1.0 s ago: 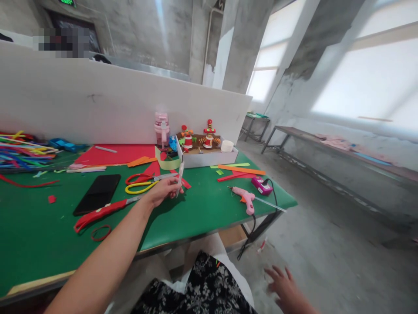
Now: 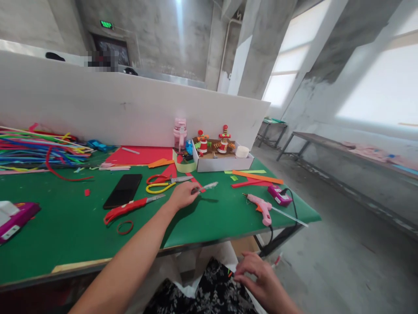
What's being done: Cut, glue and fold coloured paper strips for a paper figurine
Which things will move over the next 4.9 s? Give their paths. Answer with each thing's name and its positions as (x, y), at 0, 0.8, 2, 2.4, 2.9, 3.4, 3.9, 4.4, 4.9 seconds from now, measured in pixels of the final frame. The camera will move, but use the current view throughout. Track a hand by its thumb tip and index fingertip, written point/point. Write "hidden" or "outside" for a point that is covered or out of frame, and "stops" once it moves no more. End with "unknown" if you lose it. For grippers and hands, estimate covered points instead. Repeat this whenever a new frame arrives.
light green paper strip: (185, 167) (185, 167) (184, 168) (165, 178) (172, 243) (182, 232) (180, 234) stops
slim silver pen: (205, 188) (207, 198) (198, 204) (223, 179) stops
left hand: (202, 192)/(198, 192) (201, 194)/(199, 194) (185, 168)/(182, 164) (178, 185)/(179, 189) (198, 234)/(198, 235) (168, 253)/(171, 236) (173, 256)/(177, 236) (147, 265)/(147, 239) (173, 254)/(181, 241)
right hand: (232, 273)/(235, 285) (227, 267)/(216, 255) (203, 202)/(200, 203) (227, 178)/(223, 176) (194, 254)/(194, 222) (196, 253)/(197, 227) (177, 279)/(186, 232) (205, 256)/(213, 221) (179, 264)/(180, 236)

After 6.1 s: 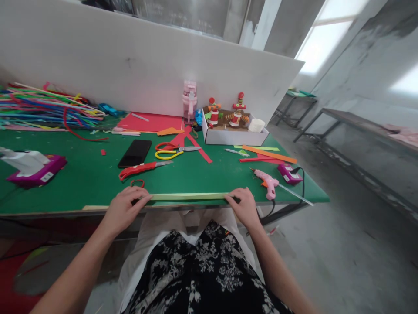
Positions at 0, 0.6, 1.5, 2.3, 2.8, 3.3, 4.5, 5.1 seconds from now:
left hand: (151, 194)/(150, 201) (153, 193)/(146, 199) (150, 194)/(148, 199) (154, 205)/(163, 199) (167, 213)/(177, 200) (166, 212)/(178, 194) (158, 214)/(176, 201) (158, 211)/(174, 201)
right hand: (225, 193)/(225, 199) (225, 193)/(229, 199) (226, 196)/(231, 201) (226, 197)/(232, 201) (226, 197)/(231, 202) (227, 196)/(231, 201) (163, 239)/(175, 201) (168, 234)/(175, 201)

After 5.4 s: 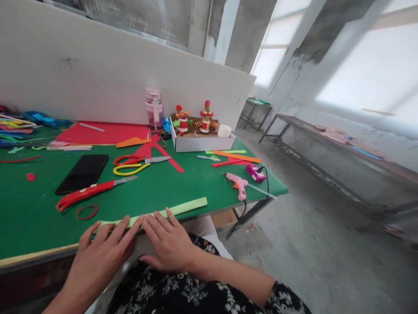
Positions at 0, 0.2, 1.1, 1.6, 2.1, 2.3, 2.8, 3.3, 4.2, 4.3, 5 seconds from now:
light green paper strip: (159, 213) (159, 213) (162, 214) (161, 215) (164, 212) (164, 211) (167, 210) stops
left hand: (123, 237)/(141, 221) (125, 236)/(141, 219) (125, 237)/(143, 217) (136, 233)/(141, 213) (159, 219)/(162, 220) (158, 213)/(156, 220) (159, 207)/(153, 216) (156, 205)/(154, 215) (159, 214)/(165, 220) (157, 216)/(163, 221) (153, 229)/(176, 213)
right hand: (142, 257)/(141, 223) (141, 260)/(143, 222) (198, 220)/(197, 198) (189, 213)/(188, 206) (198, 209)/(194, 212) (199, 206)/(200, 209) (200, 202)/(208, 207) stops

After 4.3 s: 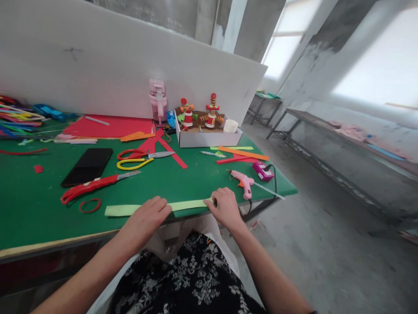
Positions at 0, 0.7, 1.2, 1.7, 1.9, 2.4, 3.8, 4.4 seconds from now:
left hand: (159, 212)/(165, 218) (155, 226)/(179, 211) (155, 225)/(178, 210) (156, 224)/(177, 209) (158, 224)/(178, 209) (156, 225)/(172, 217) (156, 225)/(178, 211) (180, 221)/(186, 203)
right hand: (205, 199)/(212, 205) (204, 198)/(212, 205) (205, 199)/(213, 205) (205, 199)/(212, 206) (205, 199)/(212, 205) (171, 247)/(167, 221) (196, 217)/(203, 197) (177, 233)/(184, 199)

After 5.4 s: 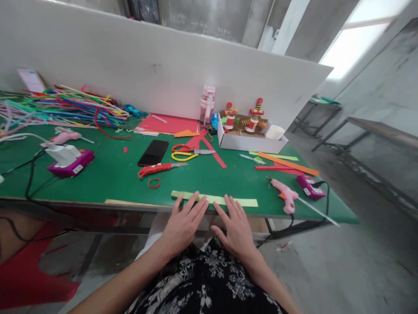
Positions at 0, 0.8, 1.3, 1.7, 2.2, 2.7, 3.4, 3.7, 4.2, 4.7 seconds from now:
light green paper strip: (214, 199) (209, 199) (208, 199) (211, 200) (212, 200) (211, 198) (211, 181) (210, 177) (216, 184) (214, 183)
left hand: (196, 217)/(208, 204) (173, 191)/(171, 198) (171, 192)/(170, 194) (199, 220)/(207, 207) (196, 216)/(203, 203) (184, 198)/(185, 187) (191, 170)/(188, 161) (206, 169)/(199, 177) (205, 163)/(195, 172) (201, 159)/(194, 170)
right hand: (211, 225)/(213, 202) (211, 223)/(213, 201) (210, 222)/(211, 202) (210, 222)/(211, 202) (210, 222)/(211, 202) (203, 215)/(201, 202) (203, 186)/(207, 188) (206, 182)/(209, 187) (201, 179)/(205, 188) (204, 183)/(207, 191)

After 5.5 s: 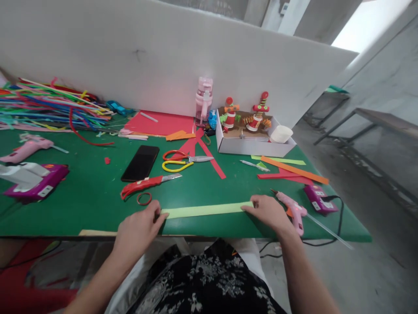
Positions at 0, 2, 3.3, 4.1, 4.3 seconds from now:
left hand: (163, 211)/(157, 218) (139, 241)/(159, 226) (167, 238)/(169, 209) (182, 236)/(187, 209) (170, 235)/(175, 207)
right hand: (243, 205)/(253, 212) (190, 254)/(194, 212) (234, 239)/(240, 204) (214, 234)/(216, 207) (226, 231)/(226, 206)

